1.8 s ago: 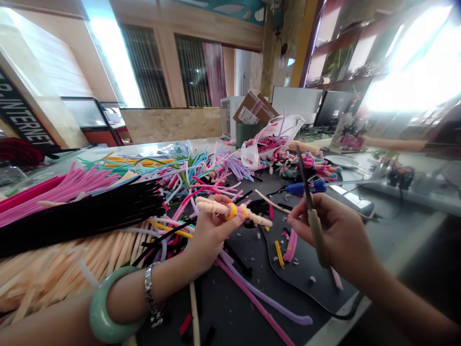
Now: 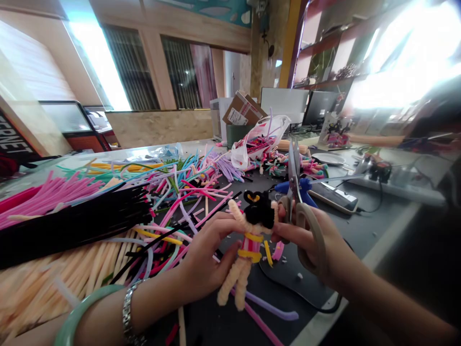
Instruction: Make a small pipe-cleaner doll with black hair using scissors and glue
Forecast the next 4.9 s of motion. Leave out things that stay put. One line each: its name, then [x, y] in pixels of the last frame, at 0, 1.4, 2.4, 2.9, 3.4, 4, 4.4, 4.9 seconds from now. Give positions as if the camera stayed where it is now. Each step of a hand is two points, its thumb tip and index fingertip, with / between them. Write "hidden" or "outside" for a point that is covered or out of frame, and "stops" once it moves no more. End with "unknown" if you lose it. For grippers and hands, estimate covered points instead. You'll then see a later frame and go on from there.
pipe-cleaner doll with black hair: [251, 245] [237, 216] [222, 211] [228, 213] stops
scissors with beige handles: [297, 197] [300, 191] [263, 211] [262, 220] [262, 223] [260, 222] stops
left hand: [237, 245]/[242, 235] [247, 227]/[244, 222] [228, 224]/[228, 220] [224, 216]/[232, 225] [228, 216]/[242, 216] [233, 220]/[238, 220] [234, 222]/[236, 221] [235, 223]/[236, 224]
right hand: [271, 224]/[276, 222] [270, 217]/[276, 216] [259, 244]/[273, 218] [271, 232]/[277, 220] [274, 231]/[276, 222] [273, 232]/[276, 225] [267, 233]/[274, 223] [266, 231]/[275, 224]

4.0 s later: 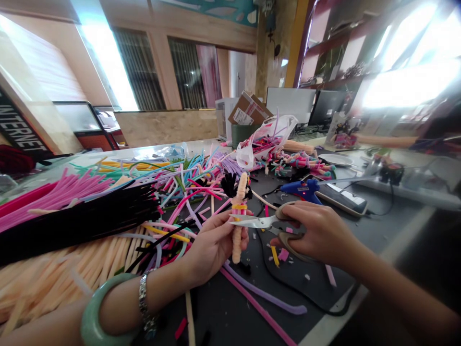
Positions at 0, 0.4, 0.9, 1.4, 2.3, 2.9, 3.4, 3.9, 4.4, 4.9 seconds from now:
pipe-cleaner doll with black hair: [238, 213] [239, 213] [238, 213] [237, 211] [240, 220] [256, 242] [251, 239] [244, 233] [257, 244] [283, 258]
scissors with beige handles: [267, 222] [263, 223] [264, 223] [274, 212] [275, 229] [278, 231] stops
left hand: [241, 219]/[246, 219] [242, 221]/[243, 220] [243, 222]/[244, 223] [238, 212]/[241, 220] [247, 227]/[246, 220] [262, 252]/[267, 242] [255, 246]/[254, 233] [247, 227]/[253, 233] [256, 254]/[255, 256] [250, 254]/[268, 237]
right hand: [280, 232]/[283, 225] [273, 233]/[281, 224] [272, 231]/[282, 224] [278, 220]/[289, 220] [276, 228]/[278, 225] [268, 239]/[264, 244] [286, 211]/[286, 212] [279, 219]/[279, 221] [258, 271]/[259, 257] [261, 265]/[259, 259]

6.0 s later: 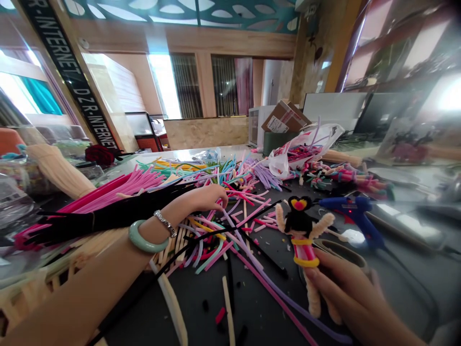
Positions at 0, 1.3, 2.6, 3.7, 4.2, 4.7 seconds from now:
pipe-cleaner doll with black hair: [304, 252] [282, 269] stops
scissors with beige handles: [328, 251] [328, 251] [328, 251] [328, 251] [320, 252] [301, 235]
long lilac pipe cleaner: hidden hidden [185, 145] [200, 146] [233, 128] [265, 140]
left hand: [224, 208]/[225, 209] [199, 175]/[198, 176] [129, 135]/[122, 134] [158, 152]/[152, 149] [197, 156]/[197, 157] [221, 162]/[216, 164]
right hand: [297, 266]/[303, 286] [292, 252]/[295, 259] [262, 163]/[265, 170] [301, 222]/[305, 220] [340, 273]/[340, 267] unknown

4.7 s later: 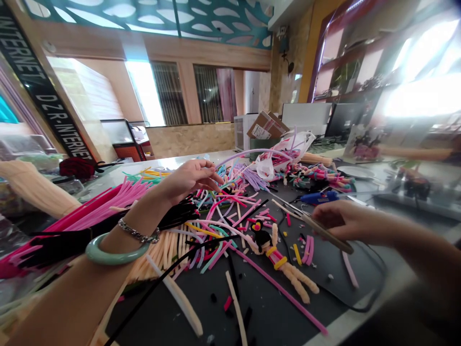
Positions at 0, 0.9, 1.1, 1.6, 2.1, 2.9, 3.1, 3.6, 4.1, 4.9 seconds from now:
scissors with beige handles: [288, 226] [250, 194] [253, 196] [256, 196] [260, 193] [259, 195] [259, 195] [260, 202] [269, 212] hidden
long lilac pipe cleaner: [254, 151] [259, 153] [262, 155] [266, 146] [268, 155] [262, 151] [264, 158] hidden hidden hidden
short lilac pipe-cleaner piece: hidden hidden hidden hidden hidden hidden hidden [236, 189] [254, 196] [253, 200]
left hand: [218, 171]/[214, 173] [233, 176]/[226, 183] [237, 180]/[230, 187] [239, 184]/[233, 194] [241, 188]/[234, 197] [239, 189]/[232, 198] [239, 190]/[232, 198] [238, 188]/[235, 192] [253, 205]/[247, 211] [256, 202]/[250, 203]

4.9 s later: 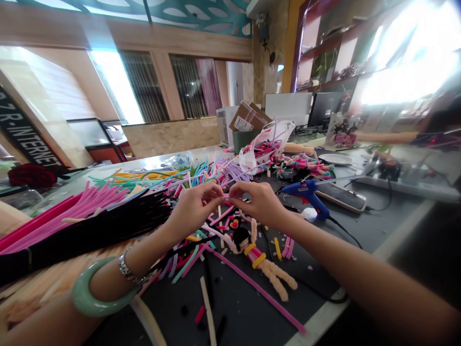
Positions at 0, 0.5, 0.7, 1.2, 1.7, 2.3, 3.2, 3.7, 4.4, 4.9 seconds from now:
short lilac pipe-cleaner piece: [226, 197] [226, 197] [227, 197] [225, 198] [226, 197] [226, 196] [229, 197] [223, 201] [219, 207] [226, 203]
left hand: [229, 198]/[224, 200] [226, 198]/[225, 199] [227, 198]/[227, 197] [227, 196]/[223, 195] [226, 201]/[231, 193] [229, 201]/[231, 191] [231, 203]/[234, 192] [229, 210]/[216, 195] [226, 214]/[218, 199] [228, 204]/[215, 196]
right hand: [230, 199]/[229, 198] [233, 204]/[229, 205] [231, 205]/[229, 206] [228, 204]/[227, 204] [228, 205]/[227, 206] [228, 207]/[230, 196] [228, 201]/[232, 196] [227, 208]/[220, 203] [224, 215]/[224, 210] [225, 210]/[231, 205]

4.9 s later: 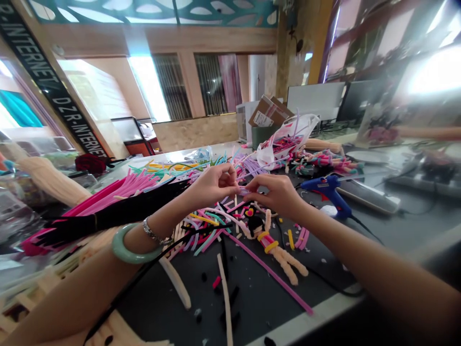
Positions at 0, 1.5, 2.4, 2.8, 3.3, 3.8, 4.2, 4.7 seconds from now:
left hand: [245, 191]/[233, 183] [250, 189]/[245, 189] [248, 192]/[245, 187] [248, 195]/[247, 188] stops
right hand: [242, 197]/[248, 193] [244, 189]/[253, 192] stops

